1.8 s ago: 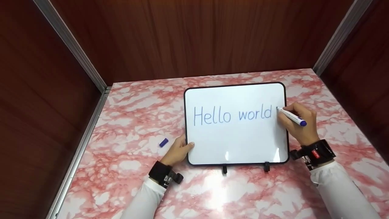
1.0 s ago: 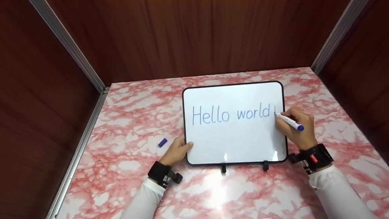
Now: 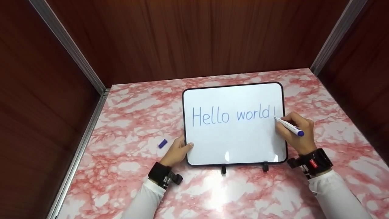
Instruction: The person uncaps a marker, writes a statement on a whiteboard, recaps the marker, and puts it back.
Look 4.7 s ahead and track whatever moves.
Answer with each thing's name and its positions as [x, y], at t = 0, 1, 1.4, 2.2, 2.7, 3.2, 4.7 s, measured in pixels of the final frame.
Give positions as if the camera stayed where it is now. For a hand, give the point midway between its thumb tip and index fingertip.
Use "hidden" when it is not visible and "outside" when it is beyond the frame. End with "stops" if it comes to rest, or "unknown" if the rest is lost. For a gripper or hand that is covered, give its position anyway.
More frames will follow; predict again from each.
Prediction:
white marker with blue end: [290, 127] [290, 127] [290, 127] [291, 127] [288, 128] [280, 132] [261, 143]
left hand: [198, 137] [198, 137] [198, 137] [198, 137] [197, 138] [195, 134] [166, 141]
right hand: [283, 120] [283, 120] [283, 120] [284, 119] [281, 120] [272, 124] [251, 141]

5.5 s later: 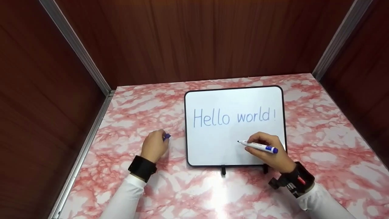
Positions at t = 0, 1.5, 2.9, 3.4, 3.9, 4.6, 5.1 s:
white marker with blue end: [259, 147] [248, 148] [245, 156] [245, 158] [245, 159] [248, 148] [290, 126]
blue marker cap: [167, 137] [221, 148] [223, 155] [225, 156] [225, 158] [233, 144] [276, 115]
left hand: [171, 136] [226, 147] [227, 153] [227, 154] [228, 155] [224, 144] [195, 130]
right hand: [250, 144] [247, 147] [238, 155] [237, 158] [238, 159] [249, 148] [290, 127]

